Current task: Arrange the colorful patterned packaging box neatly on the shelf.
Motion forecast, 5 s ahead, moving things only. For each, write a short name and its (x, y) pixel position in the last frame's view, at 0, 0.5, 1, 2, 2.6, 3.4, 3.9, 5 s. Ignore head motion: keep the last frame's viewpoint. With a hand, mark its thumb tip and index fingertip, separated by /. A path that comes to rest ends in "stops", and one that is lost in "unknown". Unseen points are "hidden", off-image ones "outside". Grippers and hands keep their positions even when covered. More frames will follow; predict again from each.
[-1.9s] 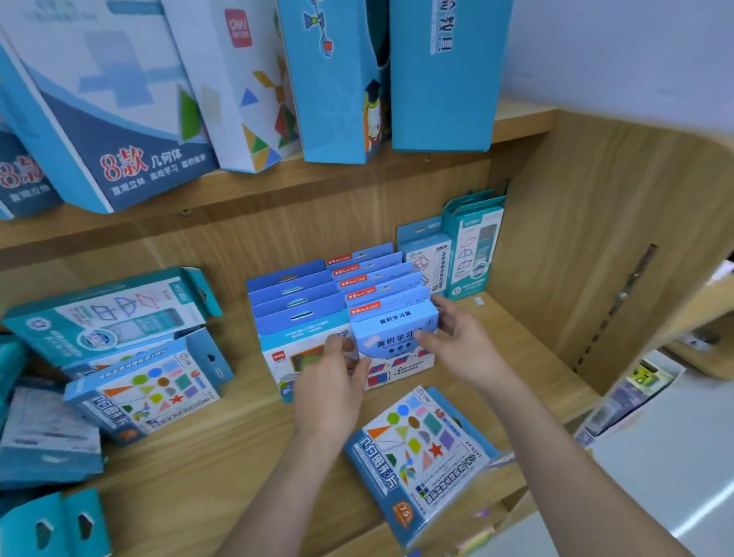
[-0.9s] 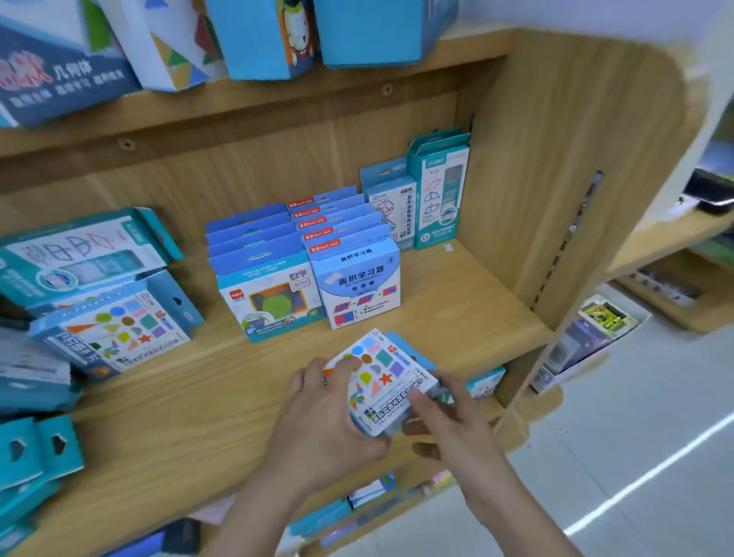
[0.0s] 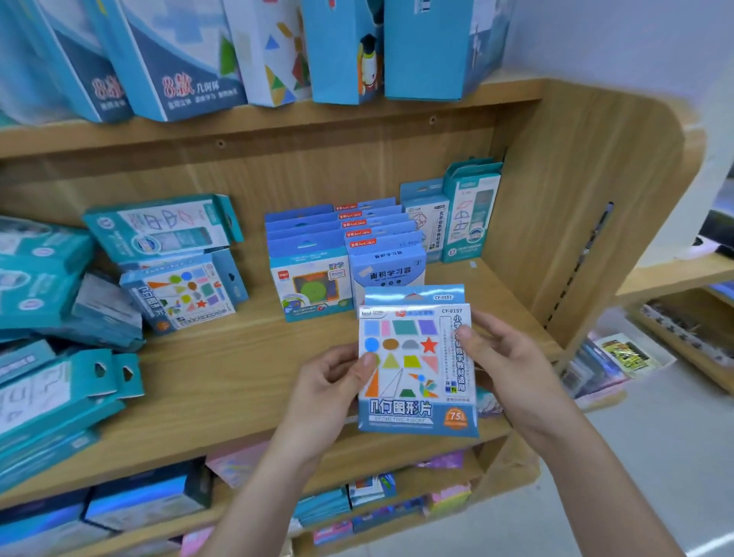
blue box with colorful shapes: (416, 363) (418, 321) (492, 305) (480, 294) (312, 312) (313, 299) (299, 325) (271, 333)
slim teal geometry kit box: (163, 227) (163, 227) (163, 227) (163, 227) (180, 227) (219, 323) (199, 291) (480, 253)
left hand: (372, 357)/(378, 352) (389, 333)/(384, 311) (381, 286)/(373, 238) (383, 276)/(373, 232) (166, 261)/(143, 204) (201, 322)/(190, 287) (174, 297)/(176, 268) (477, 255)/(461, 240)
right hand: (459, 332)/(452, 303) (452, 329)/(451, 310) (518, 318)/(519, 302) (500, 319)/(507, 288) (337, 331)/(333, 295) (331, 325)/(326, 293) (303, 344)/(317, 305) (490, 270)/(490, 242)

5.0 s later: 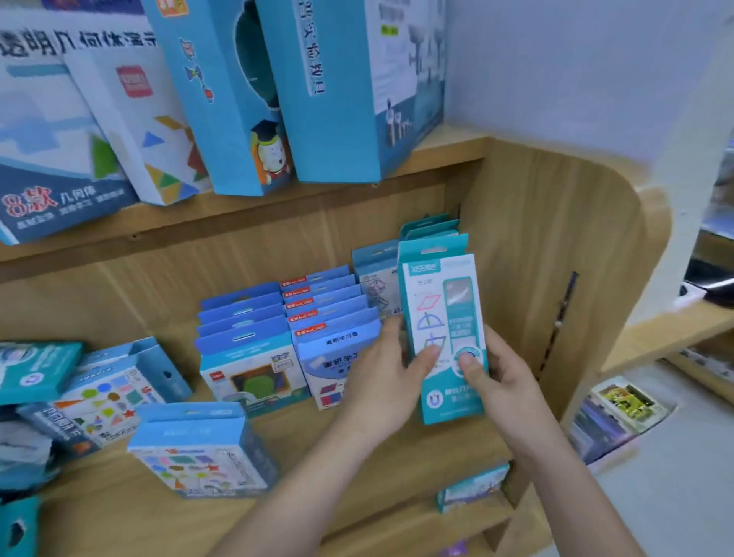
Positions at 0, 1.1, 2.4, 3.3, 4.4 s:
blue box with colorful shapes: (204, 451) (204, 451) (175, 343) (165, 353) (168, 352)
blue box with colorful shapes: (103, 404) (103, 404) (141, 414) (118, 466) (143, 446)
blue box with colorful shapes: (112, 357) (112, 357) hidden (140, 446) (124, 388)
slim teal geometry kit box: (444, 330) (444, 275) stops
slim teal geometry kit box: (32, 370) (32, 370) (32, 370) (32, 370) outside
left hand: (436, 341)/(417, 322) (432, 318)/(425, 265) (108, 404)/(127, 361) (61, 450)/(127, 388) outside/(68, 382)
right hand: (455, 355)/(451, 321) (453, 279)/(446, 257) (141, 347)/(156, 314) (148, 333)/(148, 286) (121, 457)/(116, 397)

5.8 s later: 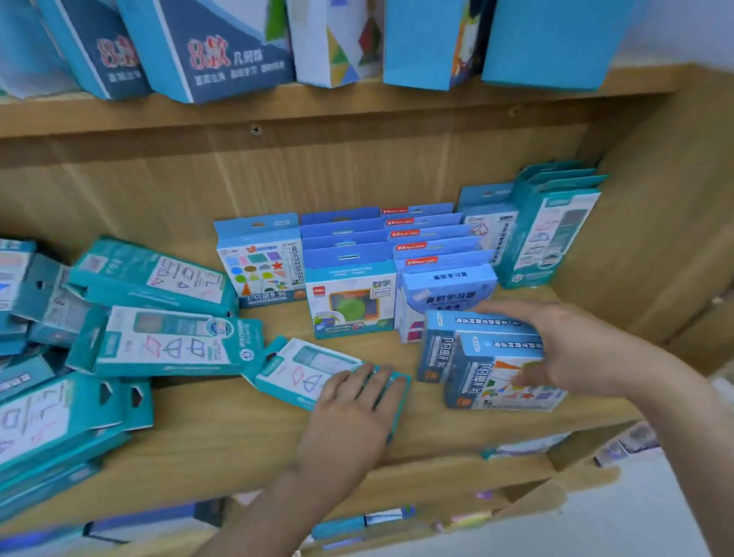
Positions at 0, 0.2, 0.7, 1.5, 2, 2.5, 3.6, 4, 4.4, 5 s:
blue box with colorful shapes: (505, 370) (504, 370) (520, 369) (400, 265) (458, 308) (388, 252) (267, 278) (277, 277) (276, 275) (257, 237)
blue box with colorful shapes: (450, 339) (448, 337) (489, 322) (496, 345) (496, 345) (496, 345) (496, 345) (496, 345) (496, 345) (479, 345)
slim teal geometry kit box: (325, 377) (340, 377) stops
slim teal geometry kit box: (170, 342) (170, 342) (170, 342) (170, 342) (170, 342) (166, 340) (140, 343) (159, 341) stops
left hand: (387, 425)/(395, 397) (448, 434)/(413, 350) (510, 382)/(504, 328) (393, 288)/(390, 276) (426, 319)/(408, 322) (255, 305)/(261, 285) (215, 332)/(201, 297) (234, 273)/(208, 221) (247, 269)/(217, 233) (381, 349)/(390, 334)
right hand: (507, 380)/(468, 301) (508, 370)/(476, 295) (557, 380)/(534, 298) (646, 256)/(579, 241) (534, 320)/(493, 235) (414, 264)/(416, 198) (265, 270)/(266, 219) (287, 256)/(289, 212) (280, 249)/(299, 203) (471, 349)/(488, 270)

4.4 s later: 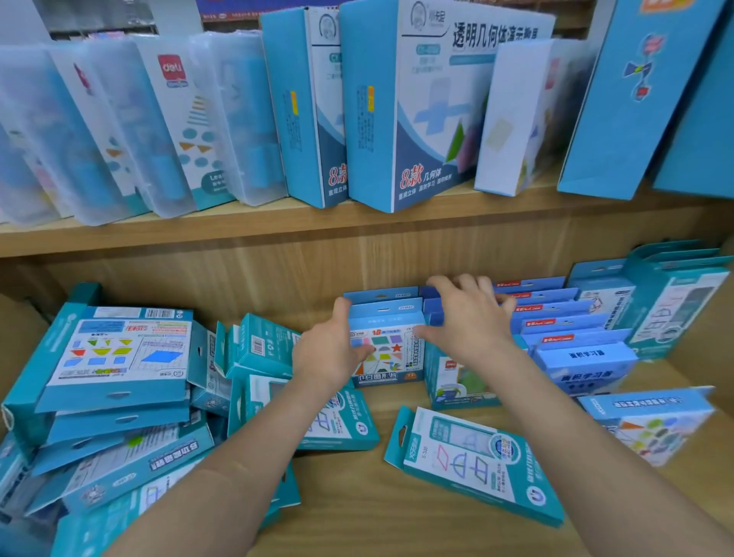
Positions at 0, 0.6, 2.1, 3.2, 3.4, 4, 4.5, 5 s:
blue box with colorful shapes: (387, 343) (377, 308) stops
blue box with colorful shapes: (646, 424) (625, 431) (570, 376) (391, 364) stops
slim teal geometry kit box: (476, 462) (468, 459) (475, 464) (475, 464) (475, 464) (475, 464) (459, 454) (463, 438)
slim teal geometry kit box: (307, 411) (307, 411) (307, 411) (256, 390) (259, 392) (264, 409) stops
left hand: (372, 340)/(346, 305) (540, 435)/(541, 417) (439, 450)/(461, 432) (321, 433)/(326, 373) (340, 412)/(318, 378) (388, 365)/(374, 356) (409, 462)/(399, 437) (484, 473)/(464, 456)
right hand: (412, 324)/(427, 280) (632, 437)/(635, 352) (618, 380)/(618, 329) (424, 358)/(399, 311) (434, 361)/(401, 334) (490, 419)/(476, 376) (488, 491)/(485, 402) (499, 503)/(504, 410)

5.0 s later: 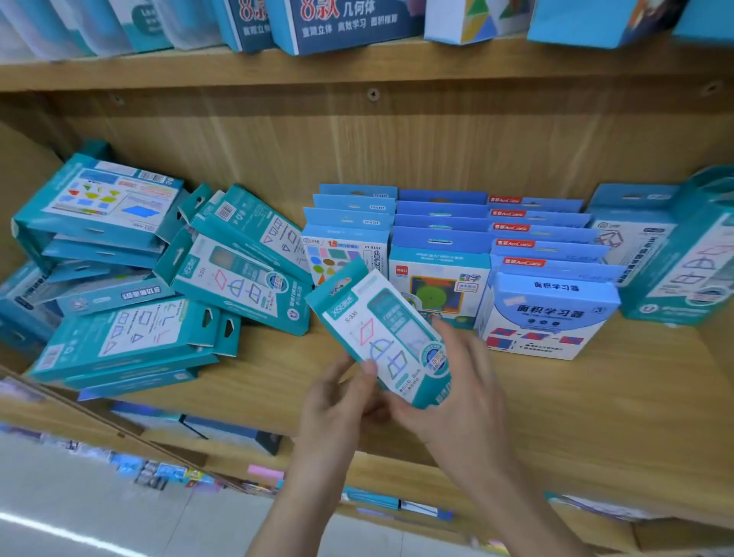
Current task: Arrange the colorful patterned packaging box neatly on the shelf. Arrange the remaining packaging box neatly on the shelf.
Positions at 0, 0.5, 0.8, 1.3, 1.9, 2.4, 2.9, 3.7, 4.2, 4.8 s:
blue and white area-learning box: (548, 316) (548, 316) (548, 316) (548, 316) (548, 316) (562, 325) (539, 316) stops
slim teal geometry kit box: (382, 336) (445, 328) (550, 334) outside outside (709, 407) stops
slim teal geometry kit box: (239, 279) (239, 279) (239, 279) (239, 279) (239, 279) (239, 279) (239, 279) (239, 279) (239, 279) (268, 296)
left hand: (377, 366)/(372, 350) (441, 360)/(407, 309) (552, 343)/(540, 309) outside/(724, 261) (690, 288)/(714, 252) (584, 308)/(657, 225) (530, 310)/(560, 215) (433, 373)/(444, 342) (313, 327)/(330, 294) (193, 298)/(214, 282)
right hand: (384, 395)/(427, 318) (445, 409)/(514, 324) (546, 432)/(621, 361) (683, 385)/outside (676, 319)/outside (649, 270)/(654, 242) (609, 247)/(598, 237) (540, 328)/(562, 289) (412, 329)/(428, 279) (242, 341)/(259, 280)

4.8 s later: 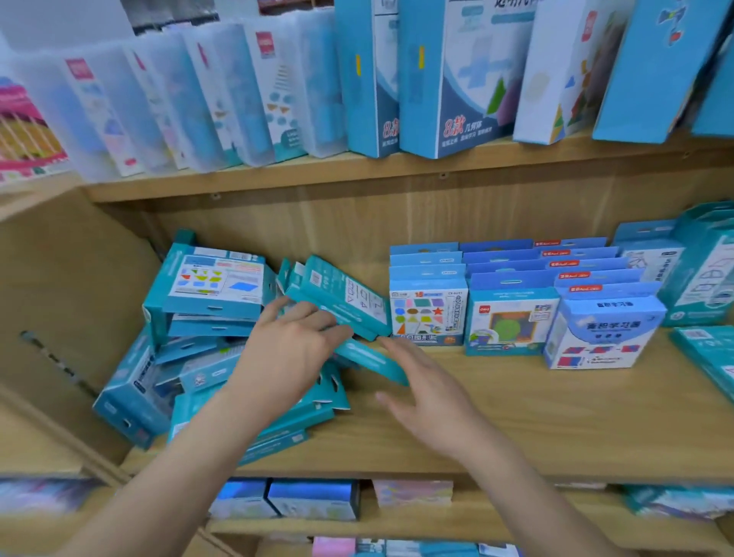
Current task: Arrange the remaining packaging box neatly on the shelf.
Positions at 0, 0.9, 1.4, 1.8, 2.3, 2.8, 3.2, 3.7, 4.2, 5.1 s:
slim teal geometry kit box: (711, 354) (711, 354) (711, 354) outside outside outside outside outside stops
slim teal geometry kit box: (350, 350) (500, 415) outside outside outside (726, 342) (710, 325) (704, 314) (695, 287) (721, 285)
left hand: (321, 354)/(342, 337) (479, 413)/(494, 385) outside outside outside outside/(731, 243) outside/(728, 234) outside outside/(724, 261) outside/(721, 265)
right hand: (374, 387)/(378, 331) (506, 402)/(473, 384) outside outside outside outside outside outside outside outside

